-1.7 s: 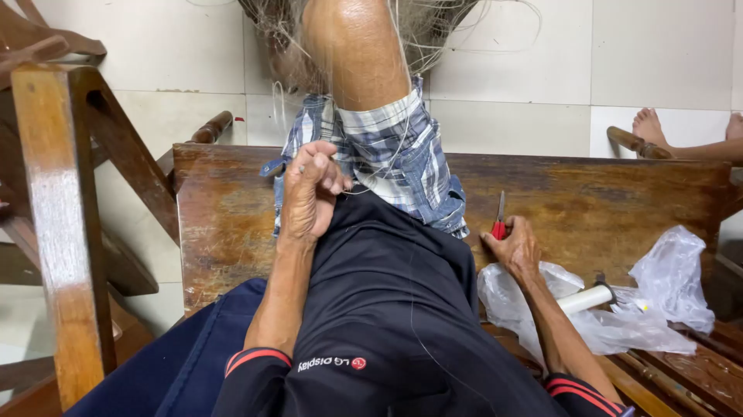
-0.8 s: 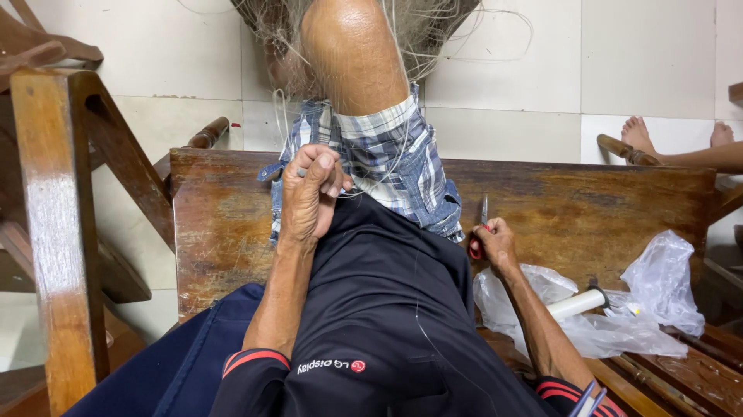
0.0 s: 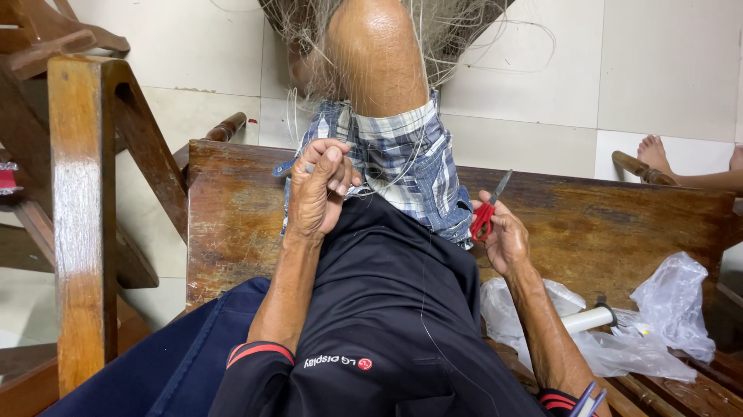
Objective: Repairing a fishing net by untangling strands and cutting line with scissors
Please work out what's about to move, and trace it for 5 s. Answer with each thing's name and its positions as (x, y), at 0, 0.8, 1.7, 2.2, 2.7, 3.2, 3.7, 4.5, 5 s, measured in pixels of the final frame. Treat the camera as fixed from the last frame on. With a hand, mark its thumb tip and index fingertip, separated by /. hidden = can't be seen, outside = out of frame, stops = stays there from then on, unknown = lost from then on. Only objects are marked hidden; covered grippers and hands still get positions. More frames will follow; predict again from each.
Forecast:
red-handled scissors: (488, 210) (489, 206) (464, 154) (457, 151) (451, 156) (431, 156) (425, 154) (419, 161) (426, 160)
tangled nylon fishing net: (383, 83) (380, 84) (383, 74) (381, 79) (377, 79) (376, 78) (374, 78) (385, 74) (396, 63)
left hand: (339, 149)/(347, 147) (372, 155)/(368, 149) (382, 152)/(378, 146) (382, 156)/(378, 150) (381, 157)/(378, 151) (382, 158)/(379, 152) (384, 160)/(381, 154) (382, 159)/(382, 149) (377, 161)/(380, 151)
right hand: (493, 216)/(482, 192) (476, 224)/(484, 192) (483, 150)/(464, 135) (482, 144)/(461, 132) (469, 150)/(450, 137) (460, 164)/(431, 135) (454, 166)/(426, 135) (440, 176)/(418, 141) (444, 179)/(428, 143)

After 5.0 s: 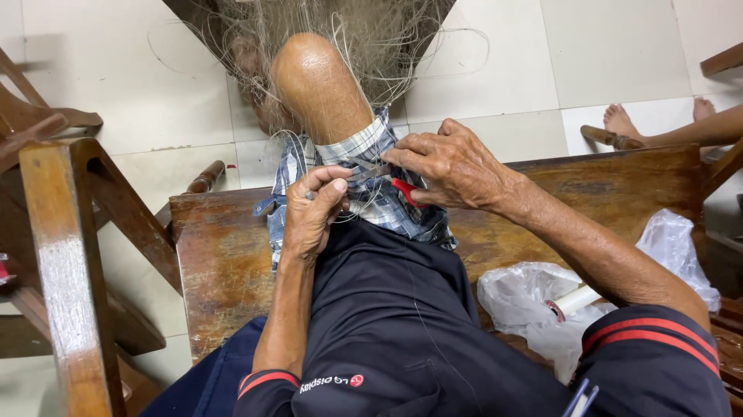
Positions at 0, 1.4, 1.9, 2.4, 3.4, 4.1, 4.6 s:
red-handled scissors: (388, 173) (381, 179) (379, 179) (383, 176) (384, 183) (431, 193) (420, 222)
tangled nylon fishing net: (342, 90) (329, 101) (327, 102) (328, 103) (327, 105) (329, 118) (334, 121)
left hand: (344, 182)/(346, 173) (351, 176)/(353, 174) (353, 179)/(354, 176) (352, 179)/(352, 177) (354, 180)/(356, 180) (323, 182)/(332, 174) (342, 195)/(342, 181)
right hand: (409, 187)/(386, 156) (403, 191)/(380, 161) (403, 189)/(377, 163) (400, 185)/(379, 164) (391, 204)/(375, 173) (416, 227)/(417, 179) (413, 228)/(414, 197)

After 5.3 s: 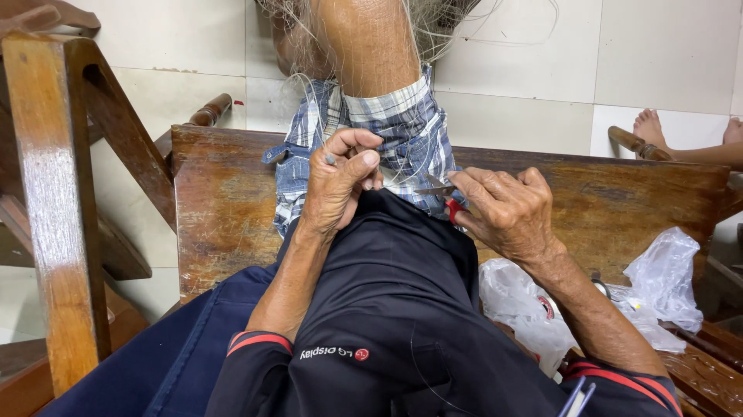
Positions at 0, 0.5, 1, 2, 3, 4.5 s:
red-handled scissors: (449, 195) (434, 190) (425, 188) (430, 186) (439, 190) (425, 188)
right hand: (455, 200)/(453, 175) (440, 196)/(438, 171) (431, 197)/(427, 172) (435, 198)/(430, 176) (450, 193)/(443, 169) (433, 198)/(429, 171)

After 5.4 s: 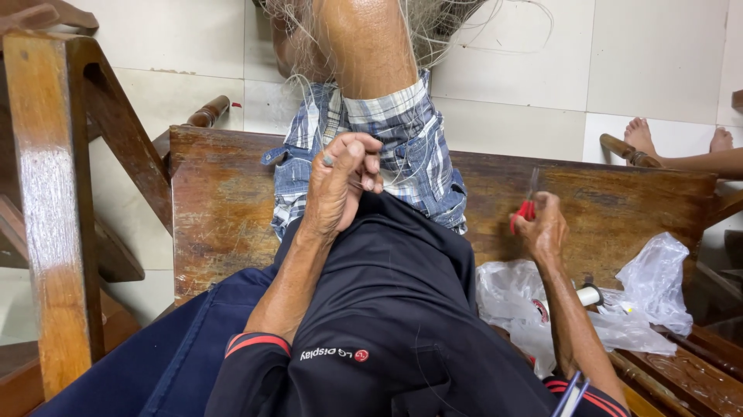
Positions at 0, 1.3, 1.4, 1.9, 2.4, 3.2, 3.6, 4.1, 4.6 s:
red-handled scissors: (528, 203) (542, 228) stops
tangled nylon fishing net: (376, 72) (382, 64) (377, 61) (382, 36) (392, 34) (402, 27) (385, 20) (385, 17) (399, 6)
blue pen: (569, 394) (569, 394) (569, 394) (569, 394) (535, 265) (517, 196) (527, 214) (524, 217) (519, 221)
left hand: (360, 145)/(376, 143) (339, 149)/(383, 153) (350, 152)/(390, 156) (335, 144)/(361, 144) (330, 146)/(356, 151) (157, 213)/(217, 186) (146, 203)/(210, 173) (218, 192)/(269, 167) (392, 201)/(419, 198)
right hand: (513, 214)/(536, 196) (427, 157)/(405, 149) (418, 157)/(406, 152) (452, 178)/(447, 160) (532, 394)/(511, 391) (511, 207)/(514, 209) (515, 227)/(524, 226) (500, 188)/(501, 181) (484, 181)/(457, 180)

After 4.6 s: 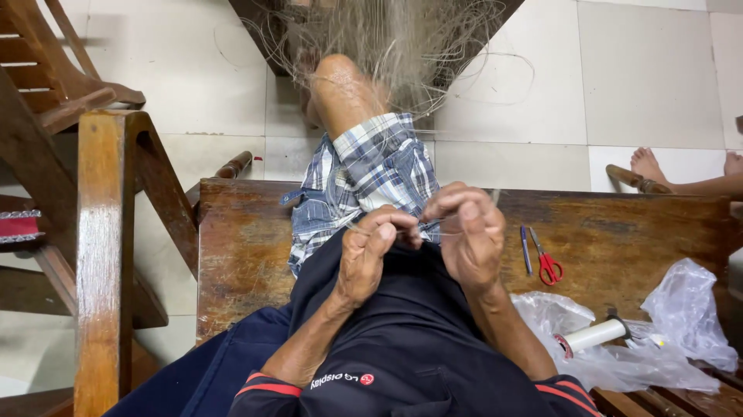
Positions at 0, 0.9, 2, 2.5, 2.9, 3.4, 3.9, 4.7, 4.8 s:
tangled nylon fishing net: (383, 67) (377, 62) (388, 72) (378, 81) (371, 83) (375, 81) stops
left hand: (389, 227)/(414, 224) (134, 115)/(187, 112) (157, 142)/(177, 136) (158, 147)/(178, 136) (155, 146)/(176, 131) (181, 155)/(186, 139) (211, 158)/(211, 146) (227, 158)/(232, 143) (230, 158)/(235, 144)
right hand: (469, 205)/(446, 205) (636, 178)/(609, 173) (585, 125)/(568, 125) (575, 131)/(558, 128) (556, 124)/(543, 120) (528, 117)/(520, 114) (539, 117)/(532, 114) (512, 117)/(518, 110) (509, 119)/(516, 111)

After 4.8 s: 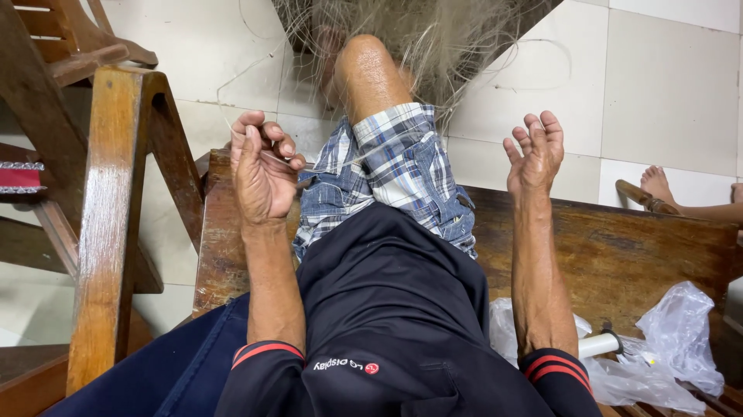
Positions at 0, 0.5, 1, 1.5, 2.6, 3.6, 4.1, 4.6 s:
tangled nylon fishing net: (412, 65) (414, 71) (416, 53) (421, 53) (415, 85) stops
left hand: (251, 129)/(258, 115) (266, 134)/(274, 119) (297, 138)/(305, 126) (375, 157)/(380, 160) (334, 140)/(342, 148) (335, 148)/(344, 155) stops
right hand: (537, 121)/(545, 113) (395, 148)/(381, 143) (404, 166)/(401, 161) (417, 168)/(415, 164) (496, 147)/(496, 144) (465, 144)/(449, 135) (417, 162)/(413, 163) (449, 155)/(445, 162)

